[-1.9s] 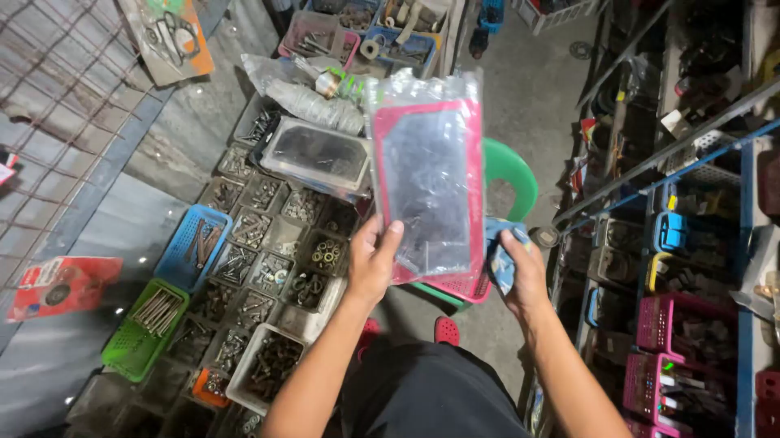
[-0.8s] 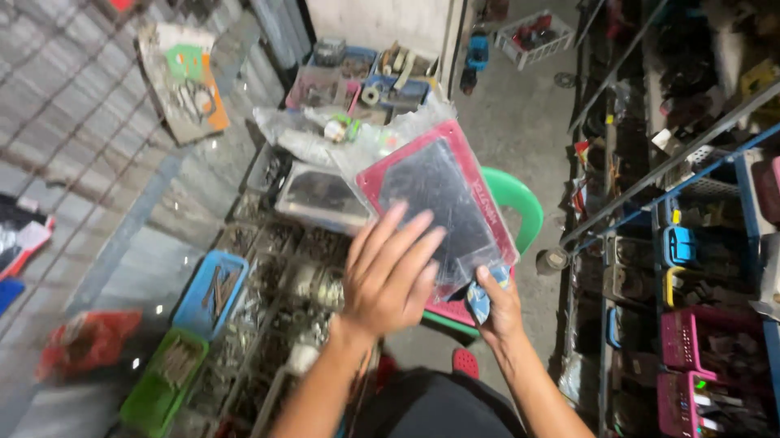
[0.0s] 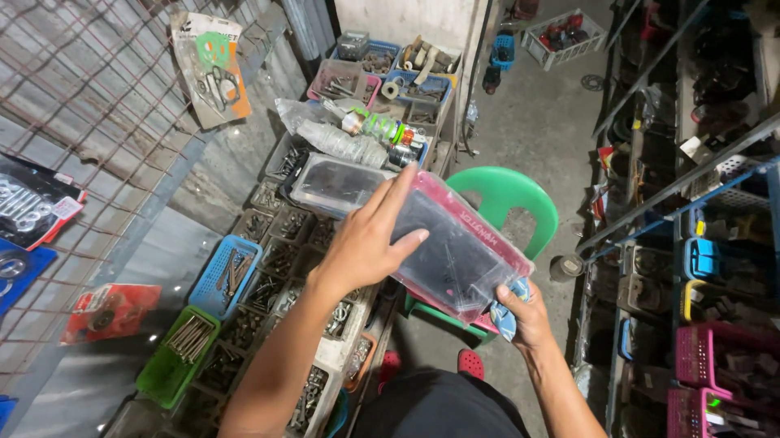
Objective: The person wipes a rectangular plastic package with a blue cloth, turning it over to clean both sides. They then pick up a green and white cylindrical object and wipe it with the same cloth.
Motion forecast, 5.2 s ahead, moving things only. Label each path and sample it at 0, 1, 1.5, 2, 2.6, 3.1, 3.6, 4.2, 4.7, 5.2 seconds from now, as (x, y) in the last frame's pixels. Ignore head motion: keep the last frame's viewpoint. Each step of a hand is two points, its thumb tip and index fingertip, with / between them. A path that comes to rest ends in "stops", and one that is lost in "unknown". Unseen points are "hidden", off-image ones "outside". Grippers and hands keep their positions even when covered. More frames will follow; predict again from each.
pink-framed rectangular plate in clear plastic package: (456, 247) (445, 248) (458, 239) (504, 222) (502, 232) (462, 262) (449, 222) (547, 201) (540, 210) (483, 218)
blue cloth: (509, 308) (501, 191) (498, 188) (459, 229) (449, 208) (411, 230) (424, 234) (561, 249) (595, 225) (540, 225)
left hand: (424, 235)/(415, 167) (409, 257)/(409, 240) (403, 237)/(408, 241) (425, 233)/(431, 244) (413, 221)/(413, 236) (386, 244)/(405, 242) (374, 225)/(400, 227) (460, 218)/(476, 221) (468, 222)/(473, 229) (414, 233)/(421, 233)
right hand: (497, 283)/(501, 282) (472, 231)/(487, 189) (486, 214)/(476, 187) (457, 253)/(448, 230) (427, 233)/(434, 228) (385, 249)/(391, 246) (398, 269)/(392, 238) (549, 243)/(560, 228) (601, 220)/(576, 225) (525, 220)/(561, 204)

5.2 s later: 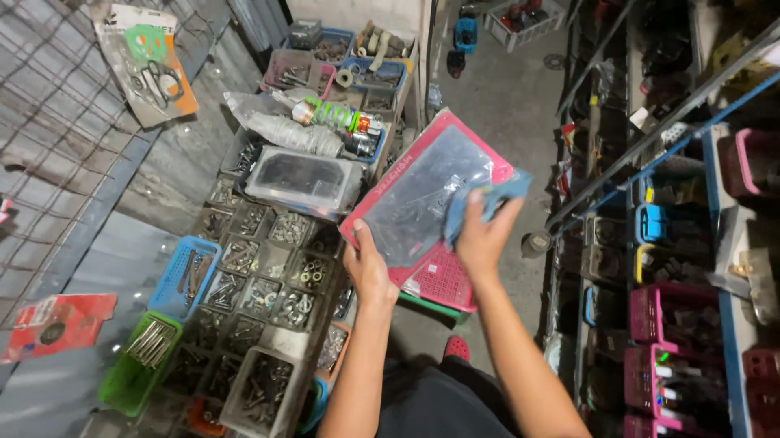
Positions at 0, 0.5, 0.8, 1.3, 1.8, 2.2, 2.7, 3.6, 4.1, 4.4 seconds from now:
pink-framed rectangular plate in clear plastic package: (429, 197) (387, 209) (370, 227) (389, 221) (481, 253) (460, 233) (405, 249) (370, 275) (419, 274) (476, 283)
blue cloth: (485, 201) (426, 241) (440, 239) (497, 220) (478, 200) (486, 206) (398, 222) (405, 258) (407, 236) (454, 249)
left hand: (360, 217)/(370, 217) (311, 221)/(328, 223) (299, 228)/(315, 230) (333, 221)/(318, 205) (445, 218)/(441, 211) (400, 225)/(408, 233) (347, 218)/(359, 228) (325, 225)/(335, 246) (366, 210)/(374, 230) (418, 232)/(421, 244)
right hand: (471, 196)/(504, 179) (430, 233)/(428, 236) (429, 223)/(439, 231) (489, 206)/(511, 198) (483, 190)/(483, 170) (479, 186)/(495, 191) (385, 200)/(408, 204) (394, 268)/(417, 259) (402, 237)/(414, 224) (454, 244)/(460, 237)

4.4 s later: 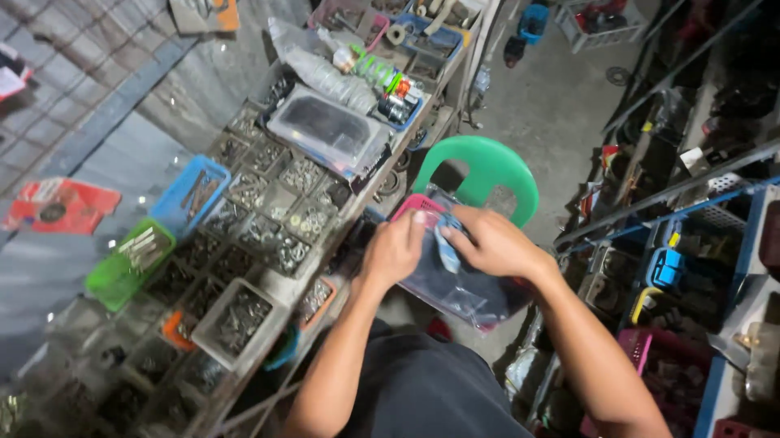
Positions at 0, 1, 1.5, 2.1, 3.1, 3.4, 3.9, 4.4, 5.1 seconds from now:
pink-framed rectangular plate in clear plastic package: (461, 280) (414, 284) (346, 266) (336, 226) (445, 226) (423, 235) (350, 213) (330, 200) (419, 183)
blue cloth: (447, 241) (393, 236) (339, 223) (389, 237) (516, 228) (502, 248) (426, 228) (386, 232) (479, 227)
left hand: (416, 215)/(417, 228) (368, 217)/(374, 232) (305, 184)/(314, 209) (271, 153)/(297, 179) (353, 201)/(376, 221) (380, 215)/(351, 225) (312, 197)/(303, 203) (293, 187)/(289, 191) (367, 179)/(363, 180)
right hand: (449, 236)/(456, 231) (391, 231)/(397, 224) (341, 218)/(355, 215) (384, 235)/(396, 237) (508, 227)/(514, 228) (495, 244)/(496, 233) (421, 232)/(421, 205) (380, 227)/(380, 220) (501, 226)/(506, 197)

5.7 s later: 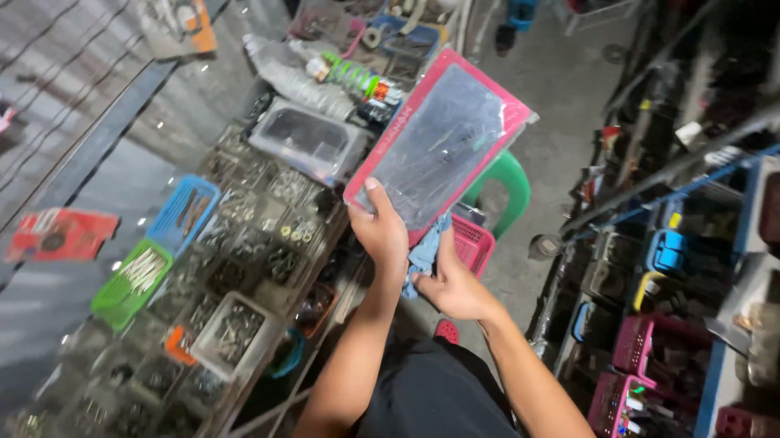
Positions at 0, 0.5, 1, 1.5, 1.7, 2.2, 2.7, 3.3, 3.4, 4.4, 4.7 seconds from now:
pink-framed rectangular plate in clear plastic package: (439, 146) (411, 150) (375, 152) (380, 179) (388, 187) (452, 200) (476, 207) (417, 194) (397, 194) (358, 208) (397, 195)
blue cloth: (424, 253) (415, 224) (361, 221) (366, 225) (415, 215) (499, 221) (490, 248) (404, 249) (432, 216) (421, 257) (433, 240)
left hand: (372, 188)/(368, 191) (351, 199)/(351, 204) (311, 190)/(314, 191) (312, 186)/(318, 184) (320, 189)/(324, 187) (386, 198)/(387, 200) (404, 221)/(402, 224) (348, 205)/(353, 212) (329, 198)/(334, 203) (299, 192)/(308, 192) (329, 189)/(337, 190)
right hand: (422, 282)/(434, 210) (405, 246)/(419, 207) (365, 219)/(397, 192) (363, 207)/(358, 223) (414, 200)/(414, 203) (506, 205)/(505, 210) (491, 230)/(497, 238) (407, 235)/(416, 242) (435, 199)/(438, 219) (436, 243)/(421, 262) (442, 227)/(440, 223)

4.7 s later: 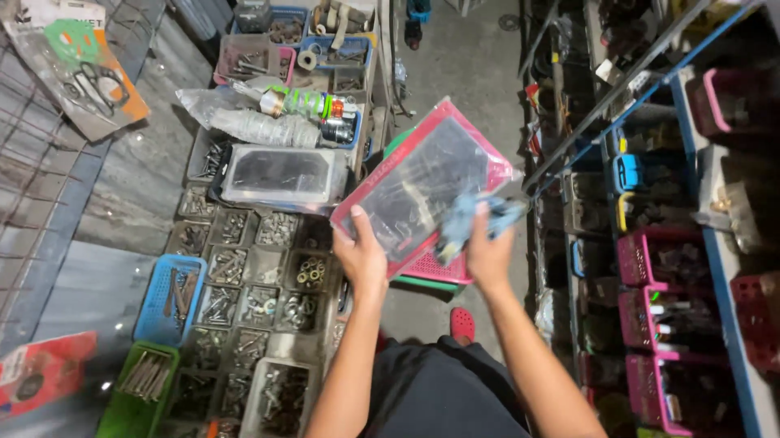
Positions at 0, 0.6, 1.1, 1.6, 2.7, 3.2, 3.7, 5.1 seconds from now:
pink-framed rectangular plate in clear plastic package: (424, 191) (489, 172) (479, 175) (416, 180) (417, 208) (484, 196) (492, 166) (379, 208)
blue cloth: (473, 220) (551, 165) (506, 198) (431, 240) (379, 237) (522, 156) (520, 163) (411, 254)
left hand: (359, 208)/(360, 208) (437, 199)/(424, 204) (432, 209)/(417, 212) (357, 227)/(355, 224) (351, 238)/(358, 229) (443, 200)/(441, 195) (487, 216)/(485, 203) (328, 229)/(310, 218)
right hand: (480, 205)/(472, 203) (557, 147)/(573, 138) (504, 184)/(513, 173) (430, 229)/(439, 224) (368, 264)/(364, 226) (508, 182)/(495, 154) (539, 137)/(489, 142) (379, 241)/(380, 243)

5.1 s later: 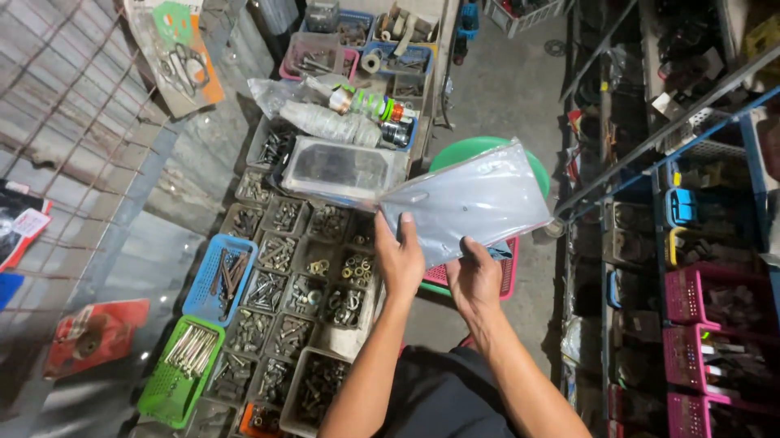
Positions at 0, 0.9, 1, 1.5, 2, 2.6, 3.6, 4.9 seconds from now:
pink-framed rectangular plate in clear plastic package: (466, 202) (529, 177) (516, 197) (566, 201) (500, 217) (445, 225) (523, 206) (508, 255)
blue cloth: (497, 251) (512, 198) (538, 179) (521, 179) (482, 169) (493, 202) (517, 212) (466, 204)
left hand: (411, 217)/(389, 205) (467, 205)/(455, 194) (477, 213)/(470, 202) (493, 224)/(488, 212) (430, 220)/(432, 214) (395, 226)/(401, 222) (465, 222)/(465, 214) (451, 241)/(447, 218)
right hand: (464, 235)/(465, 236) (511, 236)/(494, 217) (530, 217)/(513, 190) (510, 216)/(491, 191) (446, 196)/(450, 193) (459, 225)/(461, 202) (495, 234)/(488, 212) (458, 225)/(461, 209)

